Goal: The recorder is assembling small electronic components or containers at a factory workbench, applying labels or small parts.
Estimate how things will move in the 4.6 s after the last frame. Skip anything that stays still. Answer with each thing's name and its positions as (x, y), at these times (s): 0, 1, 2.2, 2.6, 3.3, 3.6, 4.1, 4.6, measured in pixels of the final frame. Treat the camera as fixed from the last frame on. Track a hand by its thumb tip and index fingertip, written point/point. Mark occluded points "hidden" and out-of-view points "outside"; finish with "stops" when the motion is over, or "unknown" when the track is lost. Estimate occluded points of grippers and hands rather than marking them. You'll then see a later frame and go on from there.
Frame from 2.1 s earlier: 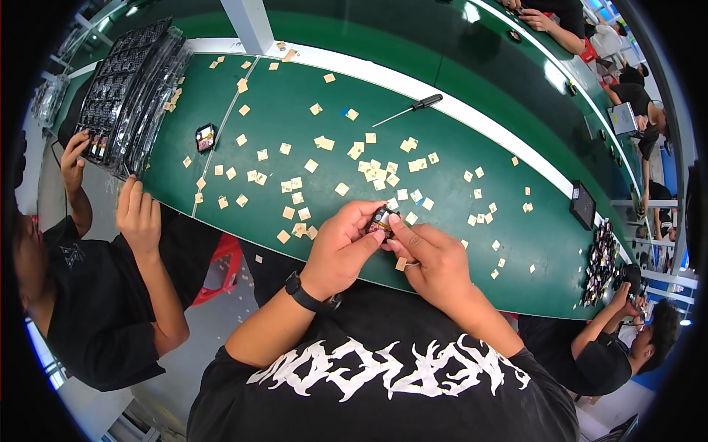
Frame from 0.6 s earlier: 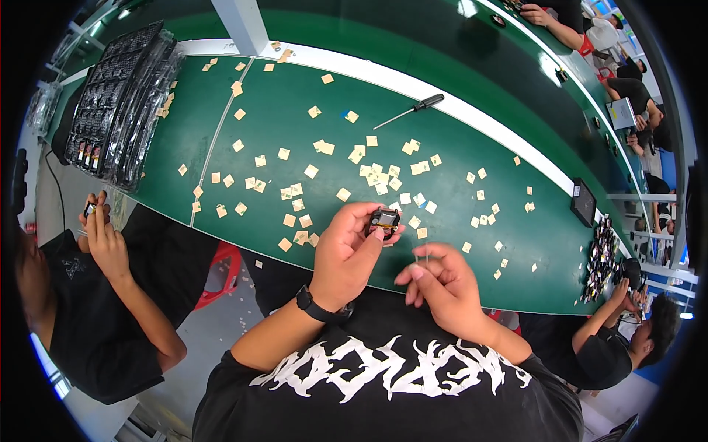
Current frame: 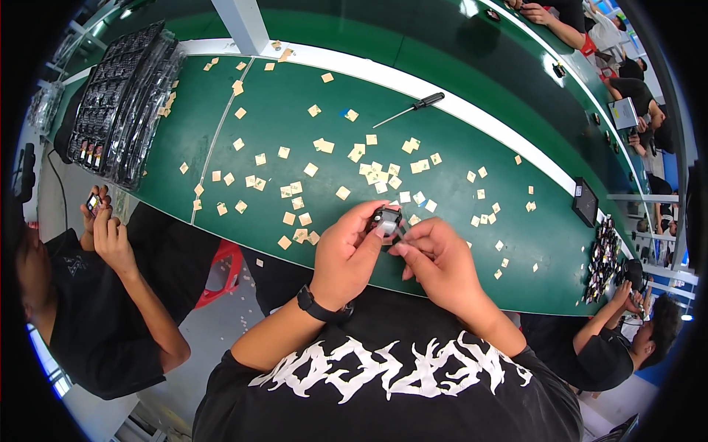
small black electronic module: (386, 222) (391, 222) (391, 218) (383, 217) (375, 220) (380, 225) (390, 225) (398, 232)
metal tweezers: (407, 239) (416, 225) (415, 223) (402, 245) hidden hidden hidden hidden
left hand: (379, 230)/(386, 206) (383, 228)/(392, 199) (384, 231)/(393, 203) (380, 234)/(388, 202) (372, 216)/(379, 201) (377, 220)/(383, 212) (379, 230)/(383, 201) (376, 246)/(397, 203)
right hand: (401, 251)/(407, 242) (410, 231)/(412, 219) (401, 229)/(402, 221) (393, 233)/(394, 219) (453, 230)/(451, 212) (495, 242)/(489, 236) (561, 257)/(556, 259) (585, 268)/(595, 269)

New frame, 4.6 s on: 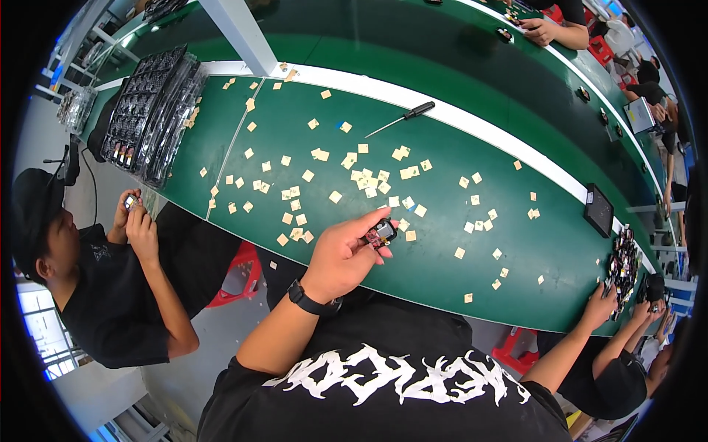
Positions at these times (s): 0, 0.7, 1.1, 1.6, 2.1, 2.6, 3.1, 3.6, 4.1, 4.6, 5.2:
small black electronic module: (381, 232) (271, 166) (209, 153) (204, 149) hidden hidden hidden hidden hidden hidden hidden
small black electronic module: hidden hidden (583, 262) (385, 239) (383, 224) (382, 226) (384, 228) (381, 230) (376, 228) (374, 224) (370, 229)
metal tweezers: hidden hidden hidden (420, 277) (435, 255) (413, 280) (413, 276) (414, 251) (413, 245) (406, 232) (408, 208)
left hand: (369, 249)/(389, 209) (271, 171)/(273, 150) (205, 153)/(200, 147) (387, 250)/(410, 230) (384, 241)/(390, 220) (378, 238)/(379, 223) (376, 236)/(380, 225) (377, 234)/(381, 225) (377, 236)/(376, 227) (376, 240)/(378, 227) (374, 245)/(376, 231)
right hand: (603, 285)/(614, 286) (609, 299)/(614, 299) (585, 275)/(589, 266) (420, 261)/(411, 252) (430, 248)/(431, 240) (392, 253)/(405, 255) (394, 250)/(408, 253) (398, 252)/(402, 228) (400, 248)/(401, 237) (389, 238)/(389, 232) (379, 234)/(393, 225)

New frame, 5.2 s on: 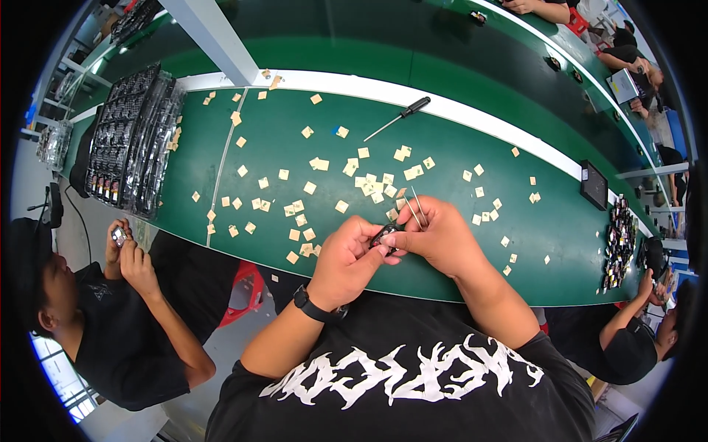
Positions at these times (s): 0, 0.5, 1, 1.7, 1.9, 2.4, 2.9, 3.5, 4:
small black electronic module: (385, 238) (384, 228) (383, 229) (379, 225) (314, 202) (201, 171) (198, 171) hidden hidden
small black electronic module: hidden hidden hidden hidden hidden hidden (534, 234) (396, 235) (397, 235)
metal tweezers: (415, 208) (411, 247) (407, 235) hidden hidden hidden hidden hidden (422, 273)
left hand: (386, 249)/(386, 235) (379, 236)/(377, 221) (376, 237)/(374, 222) (371, 234)/(366, 219) (305, 203)/(299, 194) (201, 169)/(191, 169) (406, 237)/(417, 229) (404, 241)/(407, 215) (402, 245)/(403, 221)
right hand: (389, 238)/(401, 226) (402, 248)/(393, 224) (407, 247)/(394, 234) (599, 252)/(599, 264) (601, 259)/(612, 265) (605, 264)/(609, 266) (533, 249)/(536, 239) (440, 280)/(427, 285) (425, 277)/(423, 270)

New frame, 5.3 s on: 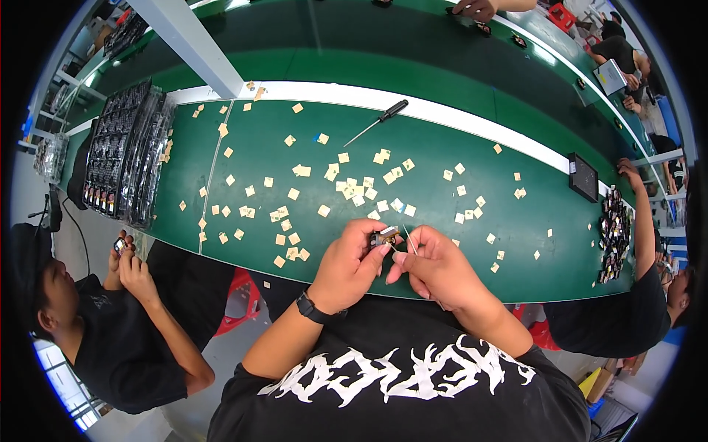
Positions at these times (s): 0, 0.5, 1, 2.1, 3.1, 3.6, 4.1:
small black electronic module: (384, 238) (385, 236) (387, 232) (386, 234) (386, 243) (366, 235) (370, 240)
metal tweezers: (418, 256) (408, 244) (418, 231) (405, 244) (394, 250) (389, 253) (405, 248)
left hand: (383, 250)/(380, 228) (382, 245)/(381, 223) (384, 245)/(389, 221) (377, 251)/(390, 218) (381, 261)/(391, 224) (367, 248)/(373, 207) (370, 253)/(374, 209)
right hand: (398, 253)/(411, 254) (396, 252)/(408, 252) (401, 241)/(404, 224) (395, 249)/(399, 241) (381, 250)/(392, 236) (388, 252)/(375, 228) (395, 251)/(378, 232)

